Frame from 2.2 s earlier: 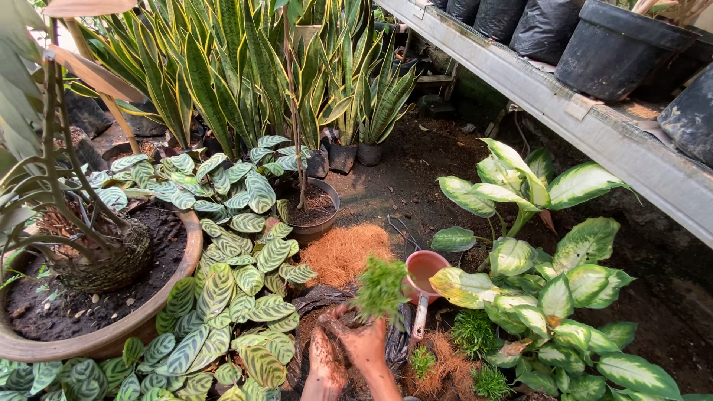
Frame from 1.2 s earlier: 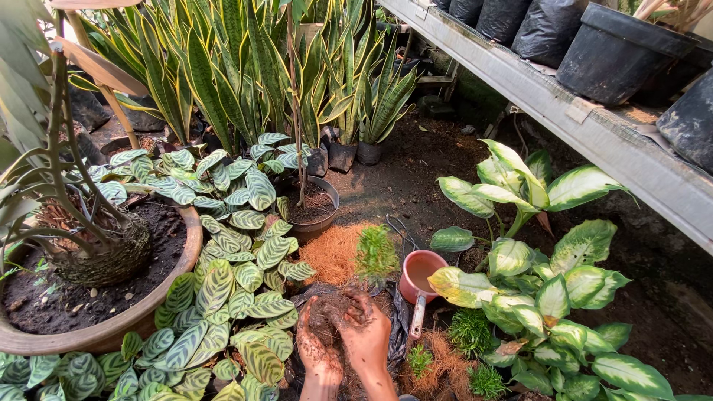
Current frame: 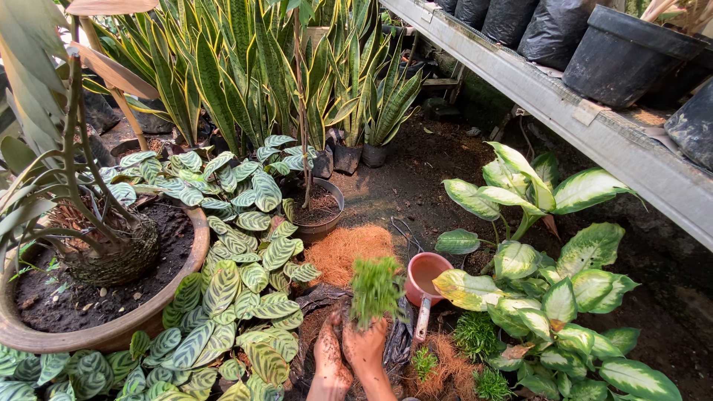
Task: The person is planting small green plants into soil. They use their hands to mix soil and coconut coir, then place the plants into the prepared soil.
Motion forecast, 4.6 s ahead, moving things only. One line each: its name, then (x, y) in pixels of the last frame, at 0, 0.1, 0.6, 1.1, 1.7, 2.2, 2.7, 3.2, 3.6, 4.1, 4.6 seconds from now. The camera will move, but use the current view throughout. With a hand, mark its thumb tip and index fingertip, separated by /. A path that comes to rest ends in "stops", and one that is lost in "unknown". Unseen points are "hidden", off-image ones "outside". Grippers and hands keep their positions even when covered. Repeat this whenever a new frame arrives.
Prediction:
small green plant with soil ball: (373, 299) (382, 309) (387, 294) (380, 259) (398, 336) (383, 281) (324, 307) (346, 268) (343, 295) (359, 293) (361, 291)
left hand: (334, 316)/(346, 311) (333, 317)/(346, 311) (335, 316)/(348, 313) (328, 319)/(345, 319) (326, 328)/(339, 322) (324, 320)/(339, 313) (330, 326)/(341, 323) (324, 314)/(341, 307) (327, 328)/(339, 322) (336, 326)/(344, 322) (334, 329)/(343, 326)
right hand: (346, 315)/(352, 292) (346, 325)/(350, 305) (347, 318)/(359, 305) (354, 301)/(354, 300) (341, 335)/(357, 322) (330, 323)/(340, 307) (327, 339)/(349, 318) (336, 320)/(343, 305) (343, 331)/(347, 328) (349, 337)/(362, 319) (347, 336)/(358, 320)

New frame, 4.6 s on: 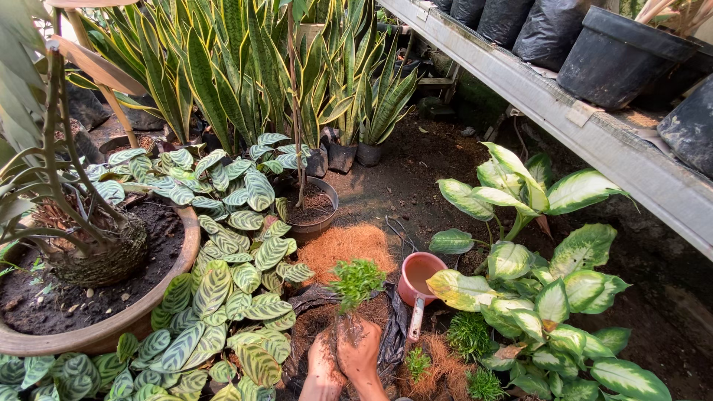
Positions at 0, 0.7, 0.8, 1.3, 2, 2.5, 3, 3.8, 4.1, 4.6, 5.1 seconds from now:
small green plant with soil ball: (355, 292) (368, 266) (401, 285) (371, 303) (378, 304) (381, 301) (400, 296) (413, 309) (389, 288) (365, 309) (362, 299)
left hand: (328, 330)/(337, 327) (319, 310)/(347, 323) (317, 311)/(346, 319) (328, 329)/(335, 328) (328, 337)/(340, 335) (329, 335)/(341, 331) (326, 328)/(336, 322) (339, 330)/(353, 327) (324, 325)/(339, 317) (329, 333)/(342, 329) (322, 331)/(334, 323)
right hand: (341, 337)/(353, 321) (334, 324)/(339, 308) (336, 325)/(335, 317) (335, 331)/(345, 322) (342, 333)/(354, 328) (346, 332)/(357, 324) (350, 313)/(352, 320) (362, 323)/(374, 314) (344, 324)/(349, 312) (344, 328)/(342, 318) (339, 322)/(341, 324)

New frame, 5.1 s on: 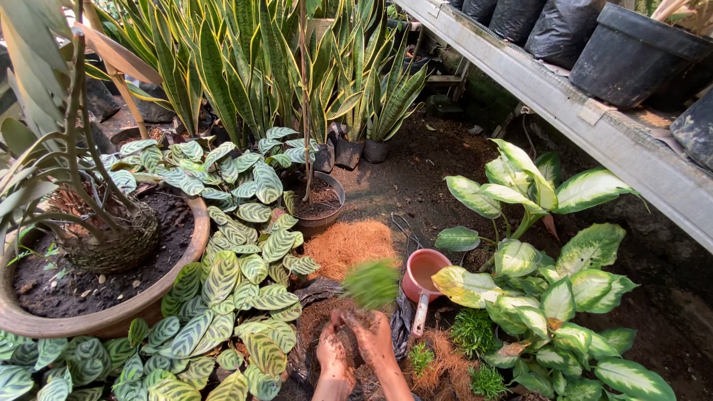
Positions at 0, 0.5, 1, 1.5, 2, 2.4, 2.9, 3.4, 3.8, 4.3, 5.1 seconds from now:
small green plant with soil ball: (369, 293) (347, 320) (374, 308) (427, 284) (393, 299) (379, 291) (390, 289) (389, 278) (394, 292) (381, 301) (413, 281)
right hand: (346, 314)/(347, 317) (344, 334)/(352, 306) (346, 332)/(350, 322) (366, 300)/(376, 307) (367, 315)/(364, 309) (335, 327)/(341, 316) (346, 318)/(351, 314) (346, 316)/(350, 310) (344, 317)/(345, 312) (351, 320)/(351, 318) (365, 301)/(358, 300)

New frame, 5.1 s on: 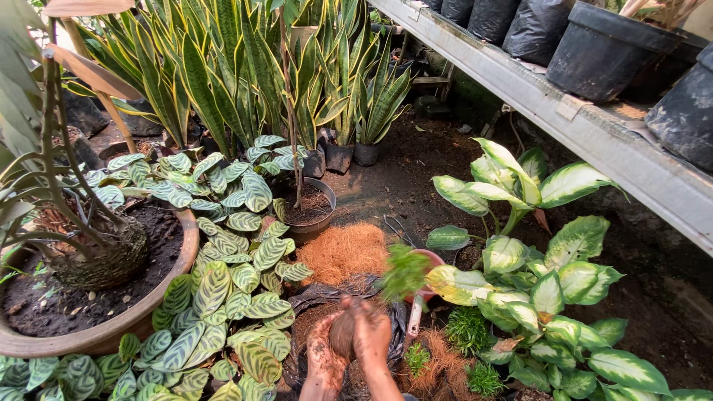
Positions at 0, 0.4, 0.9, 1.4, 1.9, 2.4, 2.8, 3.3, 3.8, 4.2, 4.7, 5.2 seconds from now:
small green plant with soil ball: (399, 282) (381, 322) (385, 287) (377, 307) (400, 282) (352, 307) (399, 288) (348, 321) (355, 303) (353, 290) (370, 299) (323, 302)
left hand: (325, 323)/(339, 322) (318, 328)/(336, 317) (318, 326)/(332, 318) (322, 323)/(336, 319) (315, 319)/(330, 309) (318, 327)/(330, 322) (313, 324)/(333, 315) (289, 320)/(321, 321) (304, 316)/(339, 313) (303, 317)/(335, 311) (315, 298)/(351, 306) (302, 320)/(326, 315)
right hand: (352, 305)/(345, 304) (328, 336)/(327, 324) (342, 312)/(348, 309) (331, 328)/(352, 311) (345, 310)/(345, 309) (327, 340)/(343, 324) (348, 312)/(356, 311) (332, 333)/(336, 323) (319, 328)/(340, 299) (323, 324)/(334, 307) (323, 338)/(349, 293) (323, 348)/(332, 311)

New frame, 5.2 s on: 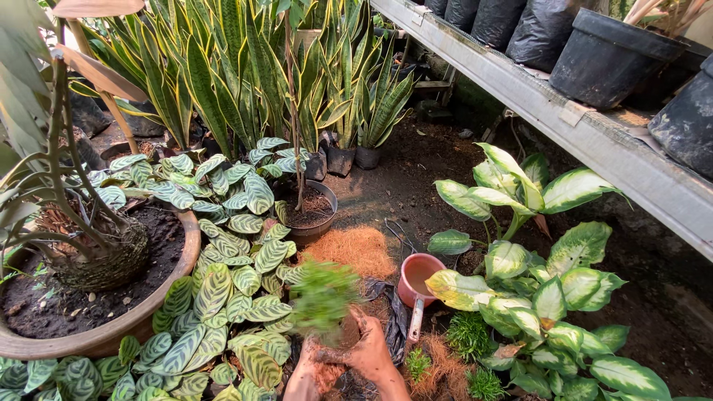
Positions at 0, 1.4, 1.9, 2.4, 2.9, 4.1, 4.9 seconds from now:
small green plant with soil ball: (325, 307) (373, 267) (373, 298) (381, 296) (405, 289) (393, 277) (389, 298)
left hand: (305, 326)/(329, 321) (331, 319)/(346, 306) (331, 324)/(344, 314) (333, 323)/(345, 314) (331, 329)/(336, 330) (324, 321)/(345, 312) (318, 325)/(336, 315)
right hand: (326, 354)/(334, 317) (323, 329)/(342, 298) (326, 329)/(338, 313) (338, 325)/(344, 308) (361, 303)/(350, 306) (325, 331)/(338, 306) (330, 321)/(333, 311)

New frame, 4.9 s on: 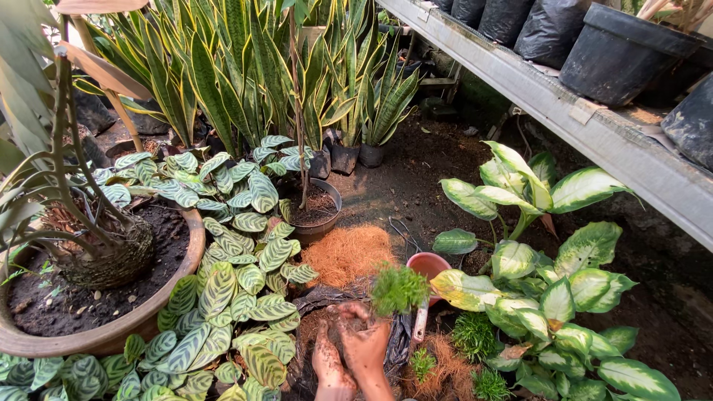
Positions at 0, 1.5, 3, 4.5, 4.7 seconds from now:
small green plant with soil ball: (396, 296) (369, 264) (322, 278) (313, 274) (313, 274)
left hand: (324, 322)/(343, 313) (325, 307)/(335, 303) (305, 304)/(322, 304) (303, 312)/(317, 307) (302, 312)/(318, 308)
right hand: (337, 318)/(340, 308) (338, 309)/(341, 304) (366, 342)/(368, 324) (356, 397)/(338, 358) (351, 381)/(342, 345)

